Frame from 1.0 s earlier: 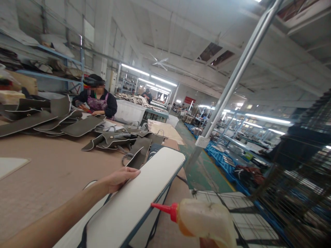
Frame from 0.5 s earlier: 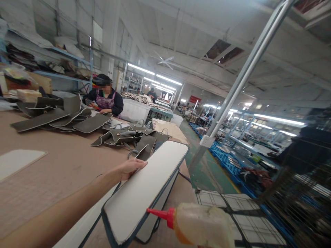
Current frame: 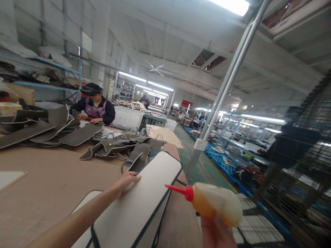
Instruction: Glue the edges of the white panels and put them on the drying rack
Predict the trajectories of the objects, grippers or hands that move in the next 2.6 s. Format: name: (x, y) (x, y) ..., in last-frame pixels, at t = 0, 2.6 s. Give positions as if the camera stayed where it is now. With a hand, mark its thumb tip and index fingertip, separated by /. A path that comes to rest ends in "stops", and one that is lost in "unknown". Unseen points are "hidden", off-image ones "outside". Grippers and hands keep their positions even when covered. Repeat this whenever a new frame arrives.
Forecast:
glue bottle with red nozzle: (213, 202) outside
right hand: (215, 208)/(218, 194) (201, 247)/(210, 235)

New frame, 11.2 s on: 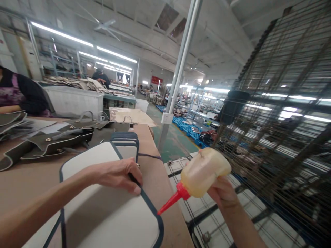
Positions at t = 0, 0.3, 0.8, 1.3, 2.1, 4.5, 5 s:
white panel with dark trim: (106, 217) (107, 227) (106, 225) (109, 210) (100, 204) (106, 191) (128, 182)
glue bottle with red nozzle: (203, 174) (206, 180) (212, 186) (210, 185) (208, 183) hidden (204, 176)
left hand: (140, 196)/(132, 199) (144, 199)/(137, 203) (144, 195)/(136, 201) (139, 177)/(128, 184) (136, 169)/(123, 177) (131, 156)/(127, 162) (131, 155)/(131, 164)
right hand: (207, 178)/(202, 152) (208, 184)/(203, 156) (219, 187)/(206, 158) unknown

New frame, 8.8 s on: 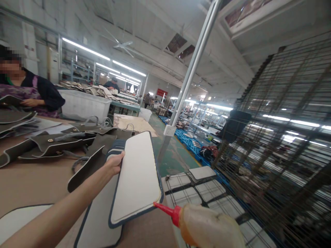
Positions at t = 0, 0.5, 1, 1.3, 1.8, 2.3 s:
white panel with dark trim: hidden hidden (140, 183) (130, 183) (115, 197) (116, 194)
glue bottle with red nozzle: hidden hidden hidden (228, 178) (203, 177) (193, 183)

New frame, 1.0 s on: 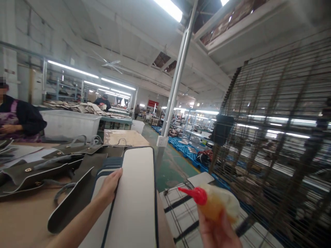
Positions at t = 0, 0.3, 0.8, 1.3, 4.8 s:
white panel with dark trim: (134, 203) (122, 206) (105, 226) (106, 222) hidden
glue bottle with red nozzle: hidden (218, 184) (195, 186) (187, 195) (215, 196)
left hand: (126, 169)/(127, 171) (120, 179)/(122, 186) (117, 181)/(118, 187) (117, 180)/(119, 187) unknown

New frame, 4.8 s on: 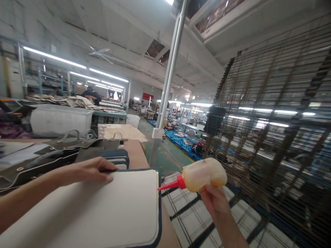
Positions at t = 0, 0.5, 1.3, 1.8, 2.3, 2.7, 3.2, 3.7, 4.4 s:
white panel with dark trim: hidden hidden (85, 213) (87, 209) (89, 202) (105, 196) (110, 197) (115, 197) (113, 201)
glue bottle with red nozzle: (202, 175) (205, 178) (204, 183) (205, 186) (205, 187) (203, 183) (202, 178) (196, 177) (188, 183)
right hand: (206, 180)/(207, 162) (208, 184)/(208, 164) (202, 190)/(207, 173) (202, 192)/(202, 171) (203, 194)/(206, 173) (199, 189)/(212, 174) (199, 183)/(212, 170) (195, 184)/(208, 171) (186, 188)/(197, 172)

